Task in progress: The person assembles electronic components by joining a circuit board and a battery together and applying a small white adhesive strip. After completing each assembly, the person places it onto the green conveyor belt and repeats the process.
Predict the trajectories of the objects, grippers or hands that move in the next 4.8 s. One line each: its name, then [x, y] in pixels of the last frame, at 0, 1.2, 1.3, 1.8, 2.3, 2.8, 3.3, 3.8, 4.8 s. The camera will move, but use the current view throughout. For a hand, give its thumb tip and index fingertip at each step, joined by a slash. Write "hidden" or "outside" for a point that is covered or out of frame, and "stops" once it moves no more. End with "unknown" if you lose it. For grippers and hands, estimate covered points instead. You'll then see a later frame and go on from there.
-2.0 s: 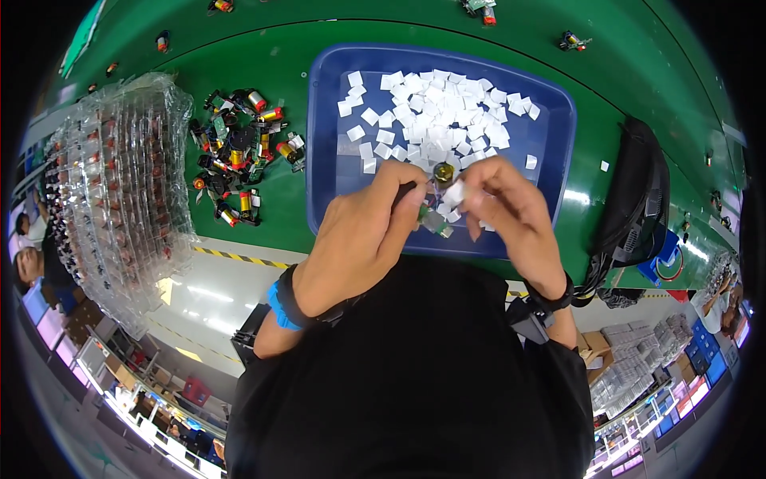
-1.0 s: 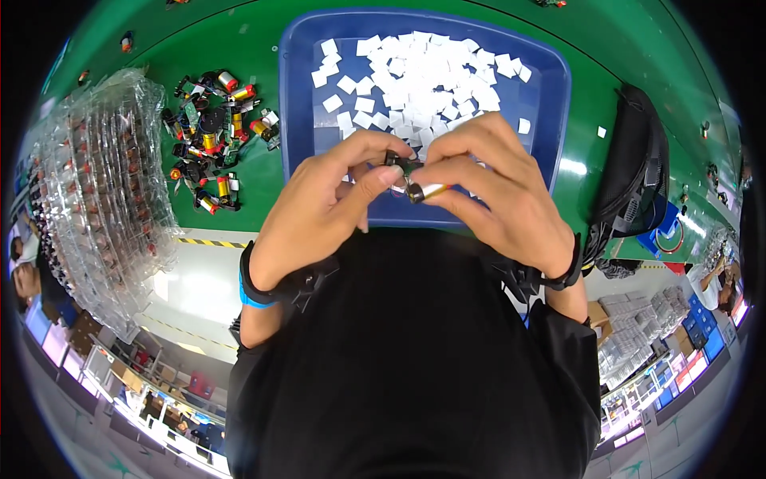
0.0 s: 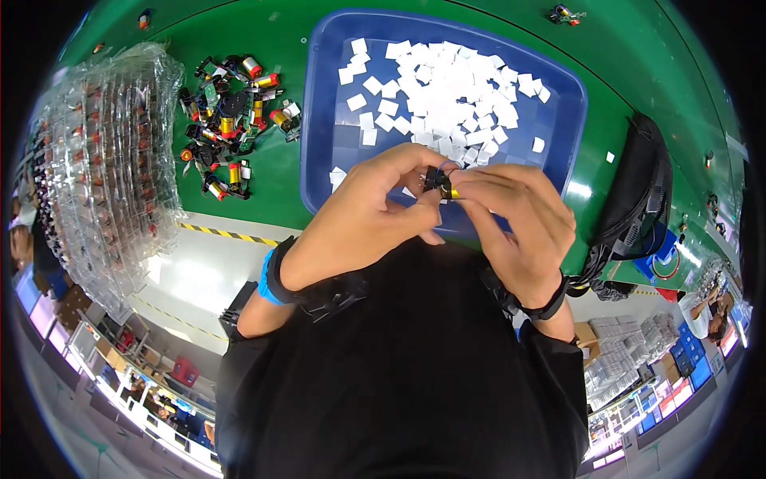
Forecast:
circuit board and battery assembly: [440, 183] [443, 183] [447, 191] [454, 177] [446, 173] [341, 25] outside stops
circuit board and battery assembly: outside outside outside outside outside outside [496, 68] [452, 175] [440, 203]
left hand: [429, 202]/[451, 174] [431, 202]/[428, 147] [437, 210]/[433, 158] [441, 201]/[445, 161] [427, 184]/[444, 153] outside [453, 88]/[441, 69] [424, 189]/[417, 147] [419, 198]/[430, 182]
right hand: [472, 200]/[471, 185] [451, 196]/[466, 182] [453, 198]/[464, 189] [454, 199]/[458, 195] [455, 187]/[470, 161] [475, 172]/[501, 123] [497, 154]/[526, 117] [465, 204]/[469, 183] [465, 217]/[465, 173]

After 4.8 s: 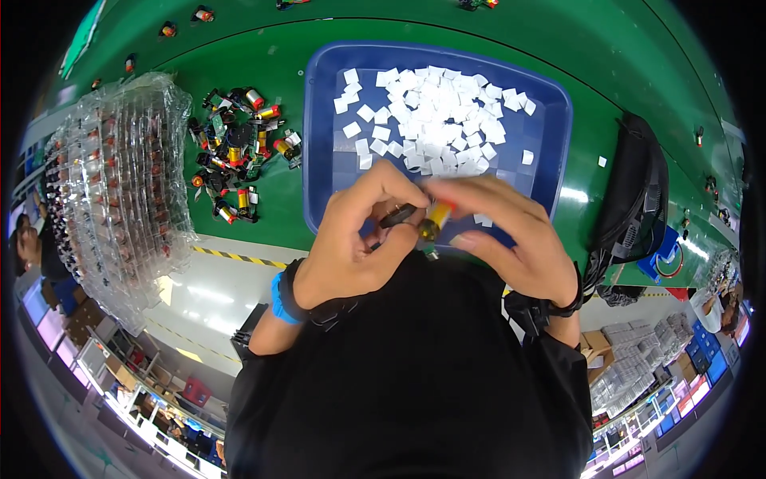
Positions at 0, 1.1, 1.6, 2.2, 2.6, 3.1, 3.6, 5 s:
circuit board and battery assembly: [419, 219] [437, 230] [439, 218] [429, 195] [425, 202] [438, 223] [424, 172] outside
left hand: [409, 217]/[417, 201] [427, 236]/[430, 197] [433, 222]/[451, 179] [422, 218]/[432, 179] [421, 224]/[418, 175] [431, 233]/[438, 192] [422, 187]/[420, 150] outside
right hand: [454, 232]/[450, 190] [462, 254]/[461, 232] [464, 243]/[462, 230] [470, 198]/[494, 184] [440, 222]/[456, 196] [446, 227]/[459, 218] [443, 202]/[454, 187] [461, 200]/[484, 192]

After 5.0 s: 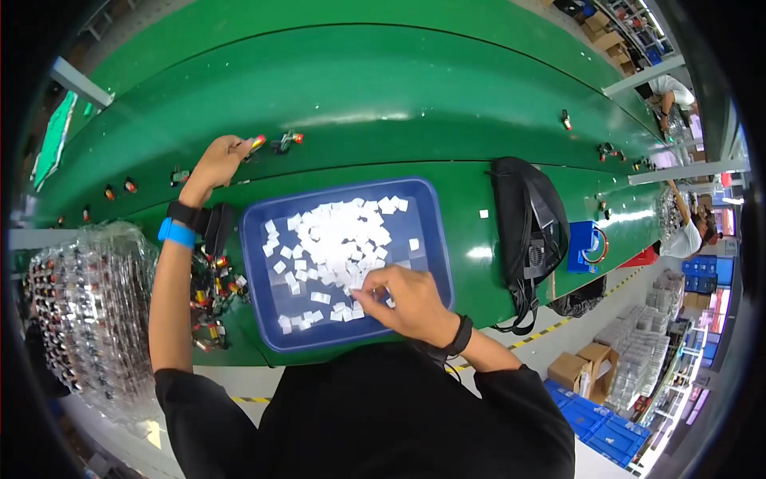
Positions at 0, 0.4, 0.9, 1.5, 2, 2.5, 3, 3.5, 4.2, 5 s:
circuit board and battery assembly: [254, 145] [229, 152] [203, 160] stops
circuit board and battery assembly: [286, 143] [268, 149] [325, 259] [328, 272] [320, 289] [333, 299] [324, 295] [343, 308] [340, 312] [341, 306]
left hand: [251, 142]/[245, 154] [260, 162]/[252, 155] [308, 271]/[303, 267] [319, 299]/[310, 285] [305, 288]/[303, 289] [320, 310]/[325, 299] [326, 314]/[321, 298] [333, 310]/[329, 300] [340, 324]/[336, 299] [338, 308]/[342, 283]
right hand: [354, 296]/[366, 285] [344, 300]/[353, 289] [335, 274]/[346, 256] [355, 291]/[348, 282] [350, 307]/[339, 303] [359, 311]/[356, 306] [378, 250]/[383, 236] [355, 311]/[344, 293] [365, 315]/[354, 310] [366, 317]/[357, 307]

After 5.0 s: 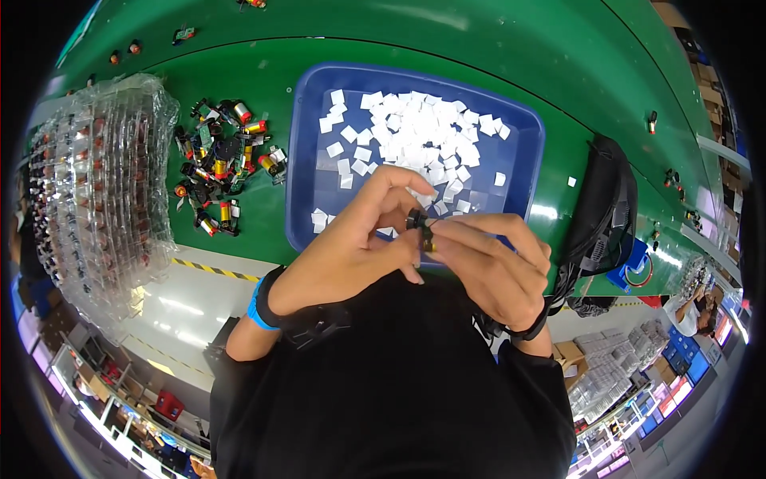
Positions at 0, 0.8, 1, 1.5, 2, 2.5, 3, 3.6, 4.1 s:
circuit board and battery assembly: [423, 229] [411, 212] [413, 216] [411, 101] outside hidden hidden hidden hidden
circuit board and battery assembly: hidden hidden hidden hidden hidden [311, 187] [402, 186] [415, 181] [406, 203]
left hand: [419, 231]/[433, 200] [406, 231]/[408, 184] [407, 231]/[407, 191] [412, 114]/[413, 99] [255, 88]/[242, 60] [293, 185]/[298, 150] [383, 211]/[383, 173] [389, 237]/[392, 220] [397, 229]/[399, 197]
right hand: [446, 253]/[445, 240] [422, 238]/[442, 215] [425, 231]/[432, 216] [440, 204]/[439, 173] [453, 217]/[459, 181] [402, 234]/[397, 198] [430, 217]/[425, 208] [447, 223]/[438, 201] [437, 233]/[435, 223]

